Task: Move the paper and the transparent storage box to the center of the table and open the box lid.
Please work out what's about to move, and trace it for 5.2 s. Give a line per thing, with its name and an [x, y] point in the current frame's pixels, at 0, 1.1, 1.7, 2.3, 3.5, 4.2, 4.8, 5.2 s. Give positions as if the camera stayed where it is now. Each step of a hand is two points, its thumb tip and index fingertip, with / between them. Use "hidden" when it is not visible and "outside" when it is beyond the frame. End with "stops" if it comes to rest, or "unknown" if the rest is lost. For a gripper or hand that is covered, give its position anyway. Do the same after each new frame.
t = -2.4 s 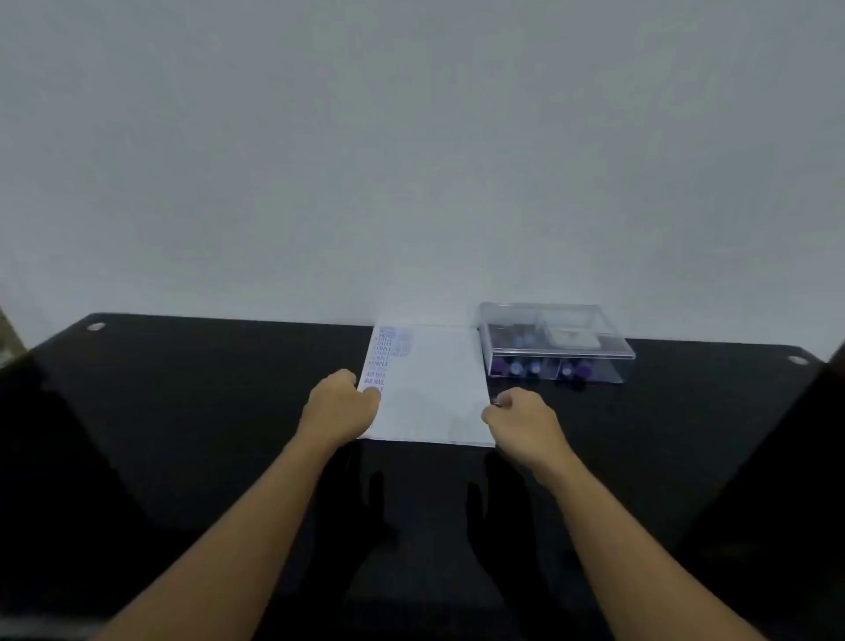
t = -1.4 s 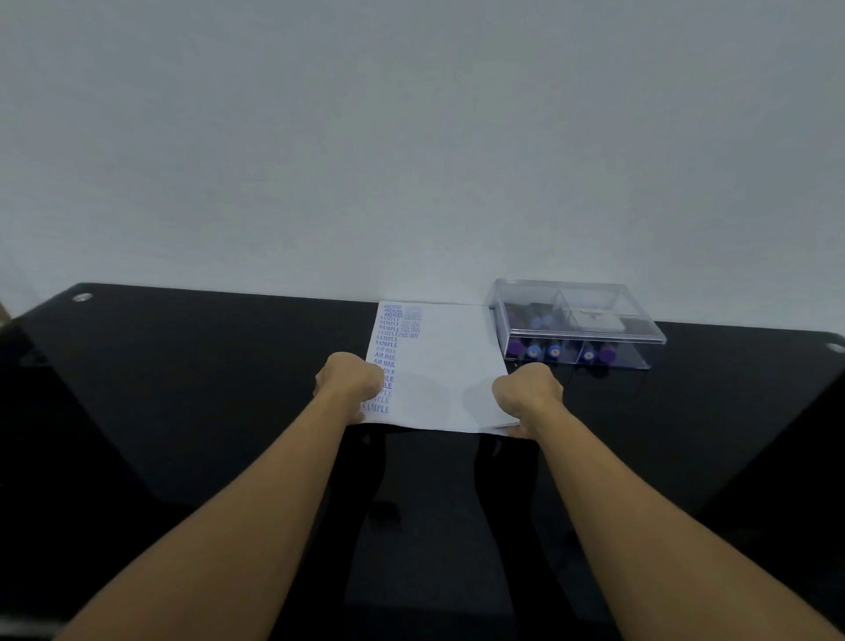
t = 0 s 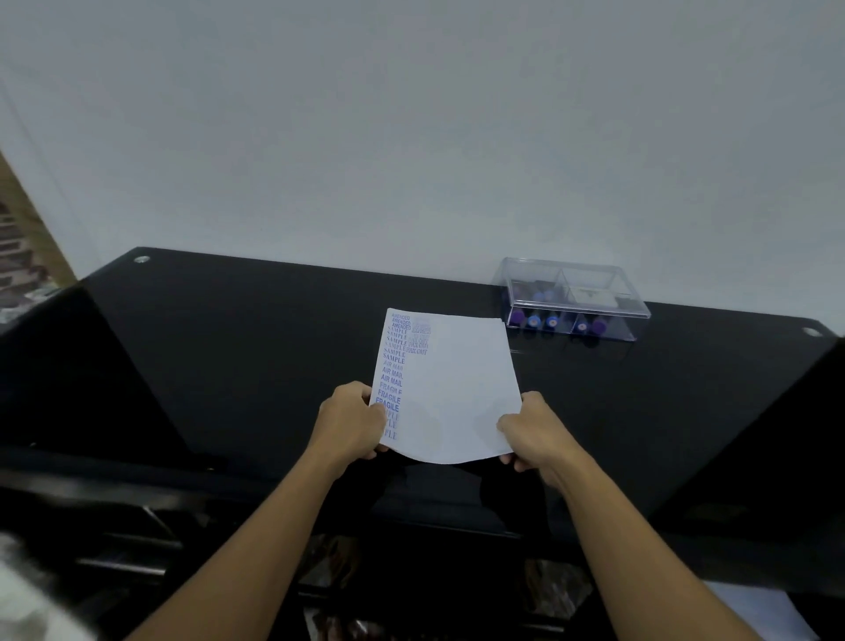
stack of white stamped paper: [446, 383] [447, 417] [444, 423] stops
transparent storage box: [570, 308] [570, 308] [570, 308] [570, 308] [569, 308] [598, 359] [621, 419] [630, 450]
clear plastic box lid: [573, 287] [573, 287] [573, 287] [573, 287] [571, 286] [603, 336] [627, 398] [638, 430]
left hand: [375, 401]/[384, 401] [369, 444]/[383, 439] [366, 446]/[372, 453] [430, 374]/[421, 353] [528, 294]/[524, 301] [550, 343]/[531, 355] [567, 404]/[546, 412] [579, 440]/[547, 445]
right hand: [509, 427]/[500, 415] [519, 472]/[508, 449] [513, 469]/[517, 465] [527, 426]/[525, 420] [628, 299]/[626, 315] [678, 354]/[670, 369] [725, 425]/[712, 430] [749, 462]/[736, 462]

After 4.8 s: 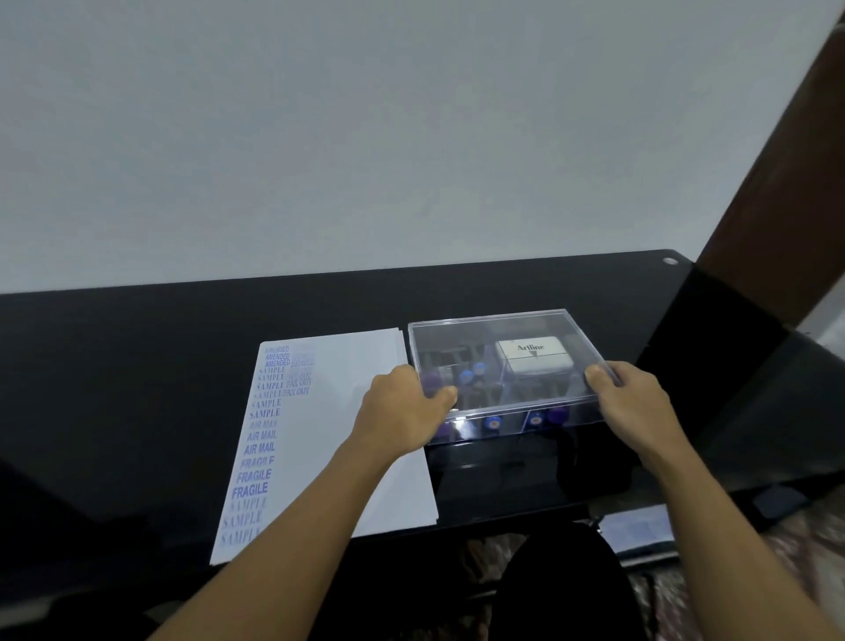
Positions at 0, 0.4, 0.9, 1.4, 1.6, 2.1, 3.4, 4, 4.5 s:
transparent storage box: [508, 382] [518, 411] [520, 417] [523, 420] [543, 416] stops
clear plastic box lid: [506, 361] [517, 391] [519, 398] [523, 400] [535, 396] [555, 355] [182, 379] [168, 393] [173, 395]
left hand: [449, 381]/[428, 395] [460, 416]/[430, 429] [452, 423]/[428, 451] [440, 419]/[440, 441] [456, 420]/[458, 439] [451, 381]/[474, 361] [52, 374]/[68, 371] [38, 383]/[44, 385] [50, 389]/[56, 398]
right hand: [596, 366]/[589, 372] [617, 397]/[610, 399] [623, 407]/[614, 408] [626, 405]/[612, 398] [638, 400]/[625, 391] [656, 357]/[644, 347] [277, 369]/[281, 377] [231, 383]/[233, 394] [237, 384]/[235, 388]

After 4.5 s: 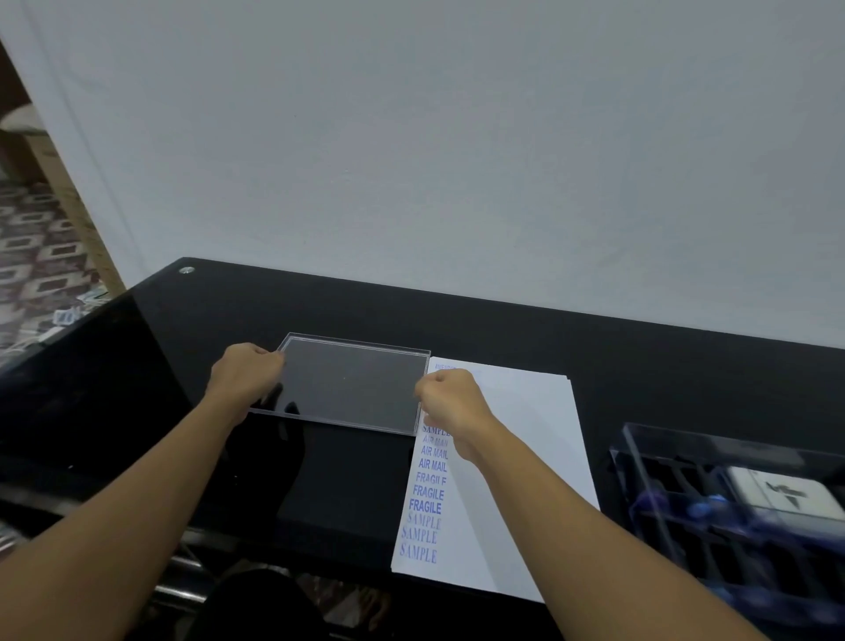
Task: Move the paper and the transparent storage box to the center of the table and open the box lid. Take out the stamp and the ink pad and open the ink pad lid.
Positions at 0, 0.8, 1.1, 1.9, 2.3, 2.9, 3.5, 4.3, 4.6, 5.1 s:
Artline ink pad: [787, 500] [787, 500] [790, 499] [797, 496] [778, 494] [802, 486] [826, 448] [505, 414] [411, 437] [364, 451]
left hand: [277, 356]/[278, 365] [510, 352]/[511, 348] [701, 399]/[697, 389] [772, 490]/[743, 462] [767, 485]/[740, 468] [771, 484]/[741, 468] [753, 424]/[723, 408] [459, 386]/[473, 395] [372, 407]/[385, 408] [325, 423]/[336, 421]
right hand: [425, 396]/[425, 400] [565, 408]/[550, 397] [754, 438]/[736, 430] [814, 477]/[830, 491] [776, 481]/[797, 490] [836, 469]/[834, 469] outside [548, 418]/[543, 386] [437, 473]/[438, 439] [390, 483]/[395, 448]

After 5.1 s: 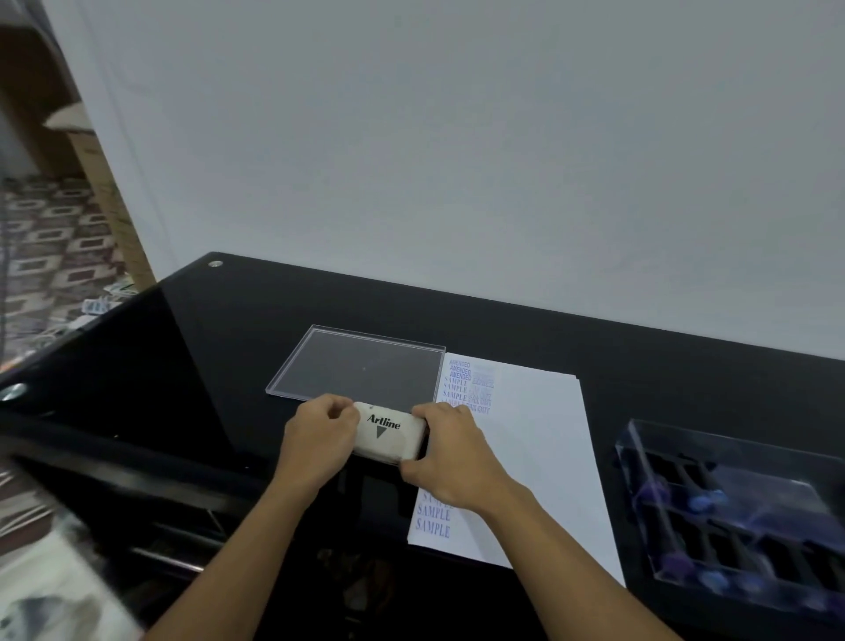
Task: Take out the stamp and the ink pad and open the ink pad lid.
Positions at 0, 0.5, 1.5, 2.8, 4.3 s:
left hand: [348, 406]/[358, 405] [341, 416]/[351, 411] [330, 396]/[337, 423] [428, 358]/[435, 356] [667, 454]/[652, 417]
right hand: [407, 463]/[412, 432] [396, 470]/[406, 418] [437, 389]/[437, 412] [496, 389]/[484, 391] [708, 470]/[698, 471]

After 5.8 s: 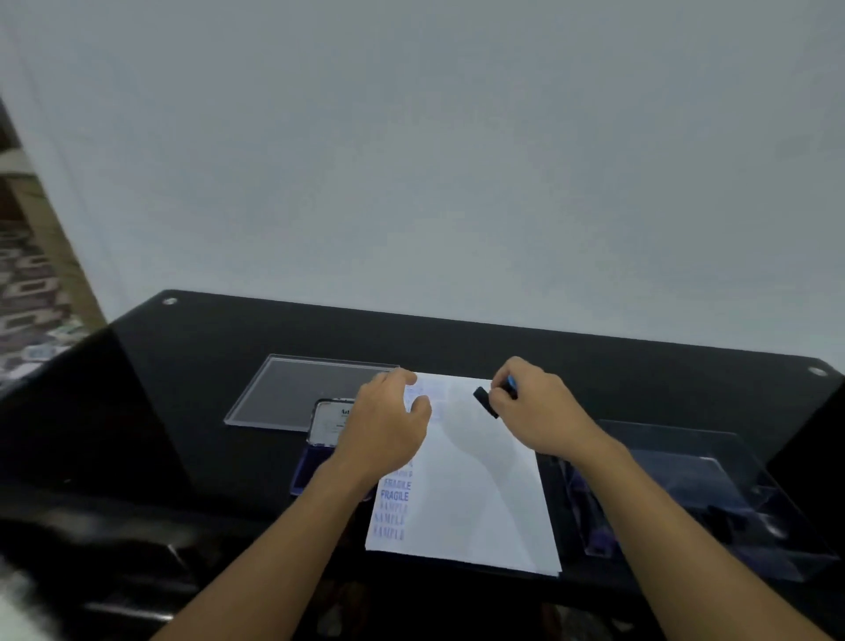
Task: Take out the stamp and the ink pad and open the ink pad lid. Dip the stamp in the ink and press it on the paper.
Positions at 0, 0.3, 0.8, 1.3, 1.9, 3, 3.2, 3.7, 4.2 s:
black stamp with blue knob: [495, 397] [408, 397] [337, 425] [315, 443] [305, 451] hidden hidden hidden hidden
left hand: [422, 393]/[416, 375] [340, 395]/[341, 384] [274, 434]/[271, 413] [273, 448]/[263, 417] stops
right hand: [497, 386]/[497, 393] [409, 385]/[409, 391] [333, 416]/[344, 422] [310, 445]/[316, 444] [303, 449]/[310, 446] [301, 439]/[312, 439] stops

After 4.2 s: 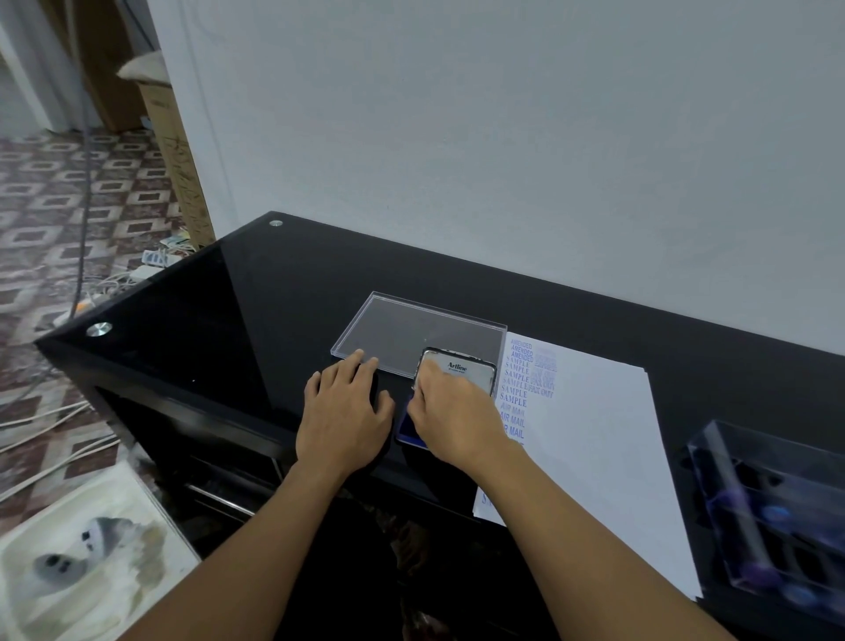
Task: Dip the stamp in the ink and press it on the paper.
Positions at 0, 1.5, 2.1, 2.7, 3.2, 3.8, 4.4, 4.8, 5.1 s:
black stamp with blue knob: hidden [551, 380] [544, 385] [536, 390] [534, 391] [535, 390] [535, 390] hidden hidden
left hand: [383, 389]/[371, 356] [503, 362]/[493, 363] [513, 376]/[502, 349] stops
right hand: [419, 387]/[427, 391] [548, 368]/[560, 379] [535, 373]/[549, 377] [528, 377]/[550, 378] stops

